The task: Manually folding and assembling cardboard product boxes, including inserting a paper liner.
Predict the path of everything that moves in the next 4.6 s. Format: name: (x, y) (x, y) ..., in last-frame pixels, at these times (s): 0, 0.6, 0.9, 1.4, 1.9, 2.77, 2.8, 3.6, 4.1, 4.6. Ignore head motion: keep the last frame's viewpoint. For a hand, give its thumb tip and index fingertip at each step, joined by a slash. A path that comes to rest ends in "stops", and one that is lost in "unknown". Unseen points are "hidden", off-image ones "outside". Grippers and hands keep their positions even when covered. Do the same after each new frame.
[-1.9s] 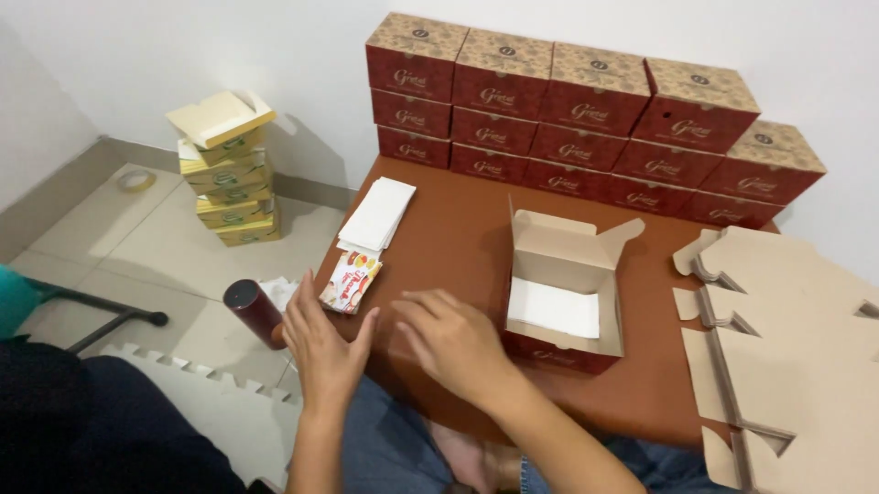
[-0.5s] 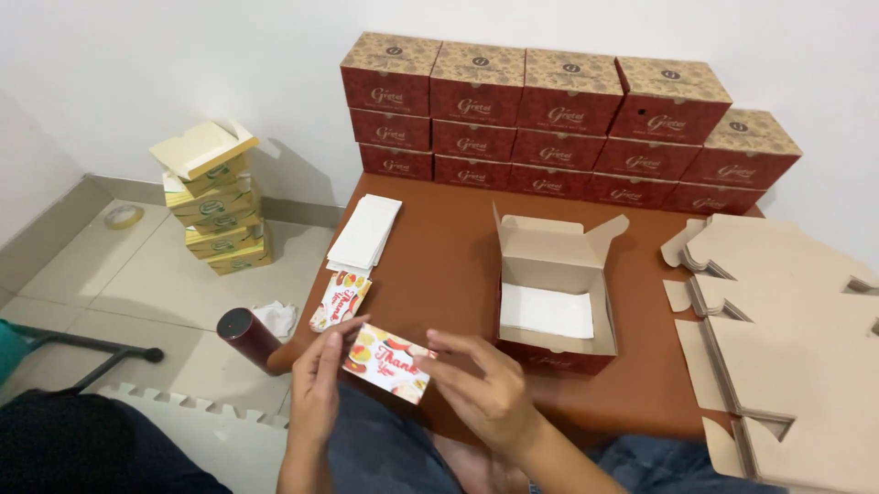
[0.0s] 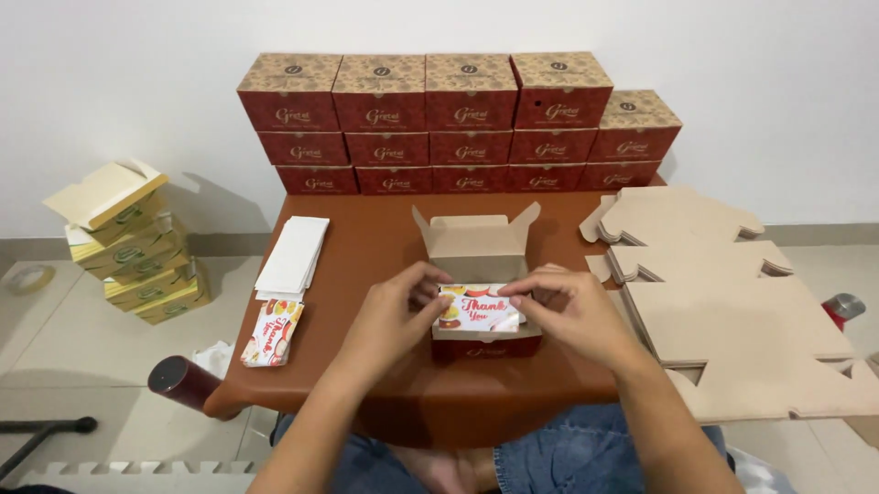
floral thank-you card: (479, 309) (475, 322) (478, 324) (481, 331) (481, 331) (481, 331) (481, 331) (481, 331) (481, 331) hidden
red box with patterned tan lid: (481, 285) (481, 285) (481, 285) (481, 282) (486, 299) (486, 316) (487, 316) (488, 311) (485, 304) (484, 303)
left hand: (444, 310)/(447, 282) (442, 303)/(448, 307) (444, 303)/(448, 294) (429, 224)/(411, 200) (418, 277)/(414, 256) (414, 303)/(407, 261) (413, 303)/(406, 259) (431, 328)/(430, 290) (429, 314)/(427, 274) (439, 346)/(432, 308)
right hand: (518, 304)/(507, 297) (495, 302)/(495, 303) (492, 302)/(494, 301) (542, 214)/(542, 182) (548, 265)/(545, 240) (549, 292)/(540, 248) (549, 291)/(541, 247) (555, 326)/(536, 271) (549, 319)/(534, 269) (558, 311)/(548, 285)

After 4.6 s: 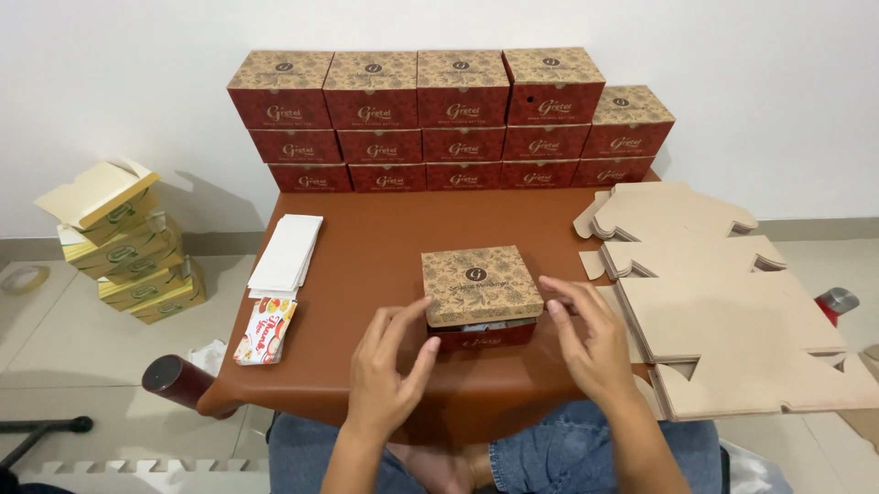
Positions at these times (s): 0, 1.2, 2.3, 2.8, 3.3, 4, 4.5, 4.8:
red box with patterned tan lid: (479, 298) (475, 286) (637, 78) (634, 68) (634, 83) stops
left hand: (435, 341)/(428, 303) (427, 339)/(430, 318) (598, 82)/(606, 73) (603, 80)/(608, 75) (492, 338)/(493, 307) (585, 349)/(562, 294) (651, 368)/(620, 299) (647, 362)/(620, 297)
right hand: (553, 305)/(543, 279) (531, 337)/(528, 313) (685, 105)/(691, 68) (677, 115)/(694, 58) (550, 351)/(545, 303) (586, 340)/(578, 315) (652, 398)/(668, 359) (651, 394)/(674, 346)

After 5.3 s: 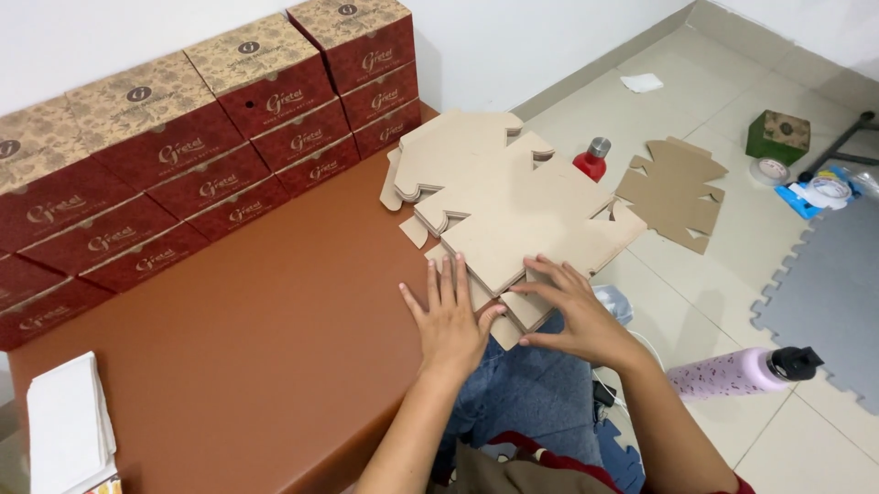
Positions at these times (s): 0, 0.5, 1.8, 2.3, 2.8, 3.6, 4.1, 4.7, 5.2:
flat die-cut cardboard box blank: (510, 199) (520, 207) (269, 348) (255, 342) (257, 338) (291, 359) (288, 360) (280, 363) (299, 386)
left hand: (506, 307)/(460, 258) (511, 304)/(460, 253) (266, 433)/(233, 410) (240, 443)/(227, 407) (277, 434)/(242, 406) (248, 430)/(204, 407) (239, 432)/(214, 414) (290, 428)/(203, 420) (304, 381)/(246, 366)
right hand: (518, 347)/(513, 292) (573, 289)/(555, 266) (385, 350)/(370, 313) (276, 474)/(260, 409) (371, 392)/(356, 329) (395, 325)/(399, 270) (273, 408)/(261, 353) (354, 341)/(348, 294) (379, 425)/(385, 352)

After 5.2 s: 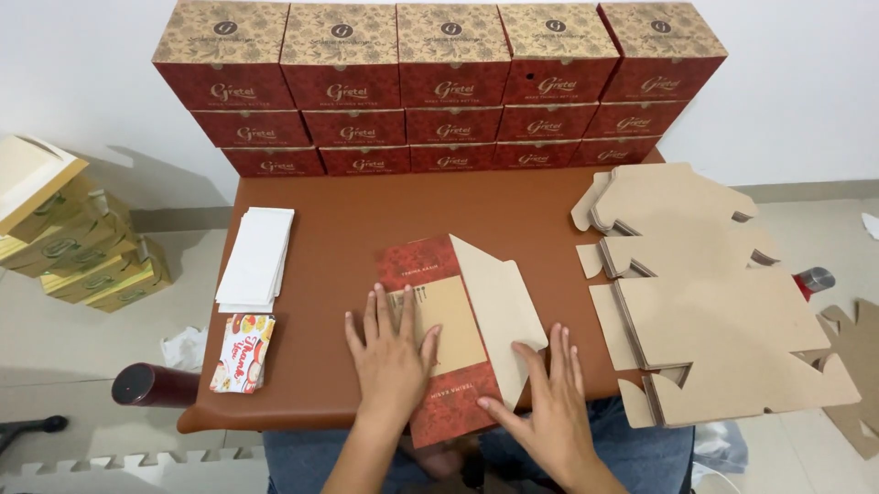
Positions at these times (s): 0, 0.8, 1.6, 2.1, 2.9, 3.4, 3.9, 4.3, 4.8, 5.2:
flat die-cut cardboard box blank: (456, 333) (448, 332) (490, 327) (416, 342) (402, 346) (471, 287) (470, 273) (475, 283) (472, 304) (473, 308)
left hand: (440, 328)/(404, 289) (443, 330)/(409, 288) (439, 371)/(440, 360) (396, 374)/(384, 316) (389, 371)/(356, 330) (460, 402)/(454, 358) (462, 369)/(449, 311) (421, 378)/(439, 350) (458, 434)/(448, 394) (493, 399)/(456, 388)
right hand: (480, 404)/(517, 346) (484, 310)/(507, 273) (597, 311)/(614, 289) (451, 405)/(443, 348) (397, 397)/(423, 297) (545, 227)/(558, 205) (510, 206)/(532, 163) (561, 350)/(548, 345) (585, 406)/(567, 379) (536, 412)/(522, 387)

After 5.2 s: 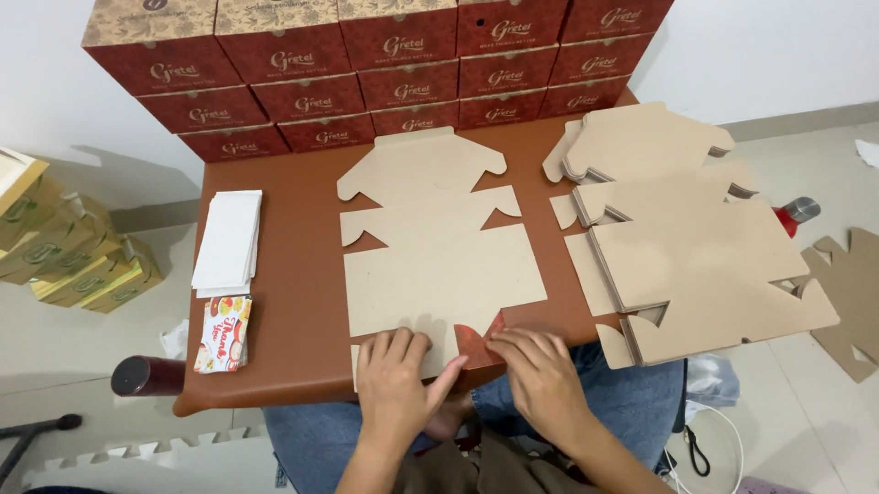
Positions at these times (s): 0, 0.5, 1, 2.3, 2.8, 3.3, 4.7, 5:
flat die-cut cardboard box blank: (437, 268) (433, 265) (423, 265) (417, 265) stops
left hand: (462, 354)/(425, 347) (496, 338)/(450, 279) (493, 339)/(458, 287) (492, 338)/(458, 289) (492, 338)/(457, 288) (489, 338)/(454, 289) (398, 420)/(396, 425) (394, 405)/(398, 381)
right hand: (508, 362)/(491, 340) (508, 339)/(524, 308) (505, 336)/(490, 300) (465, 248)/(469, 217) (462, 218)/(455, 207) (454, 186)/(439, 153) (489, 349)/(487, 302) (484, 348)/(483, 302)

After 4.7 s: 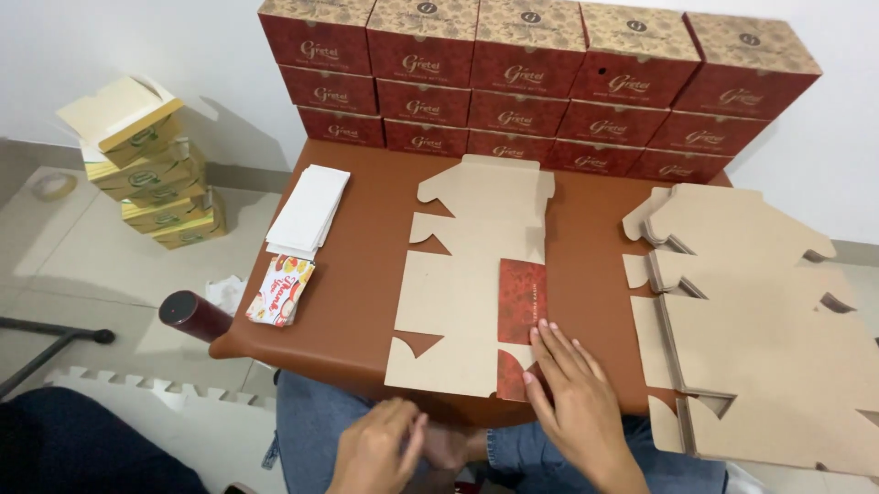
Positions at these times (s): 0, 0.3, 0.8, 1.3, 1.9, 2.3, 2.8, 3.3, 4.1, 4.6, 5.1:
flat die-cut cardboard box blank: (474, 277) (473, 276) (476, 274) (480, 274) (499, 274) (495, 273) (495, 272) (493, 272) (505, 273) (503, 308) (500, 307)
left hand: (417, 421)/(413, 425) (421, 402)/(433, 379) (457, 378)/(449, 353) (442, 369)/(418, 329) (455, 327)/(451, 283) (446, 270)/(439, 224) (462, 244)/(465, 216) (477, 233)/(468, 199) (423, 233)/(412, 219) (403, 324)/(386, 278) (543, 360)/(539, 361)
right hand: (526, 378)/(535, 331) (521, 376)/(531, 331) (476, 407)/(496, 341) (491, 391)/(476, 350) (459, 374)/(477, 311) (455, 373)/(474, 310) (454, 373)/(474, 311) (445, 382)/(471, 311) (622, 411)/(589, 366) (639, 374)/(657, 330) (648, 378)/(647, 369)

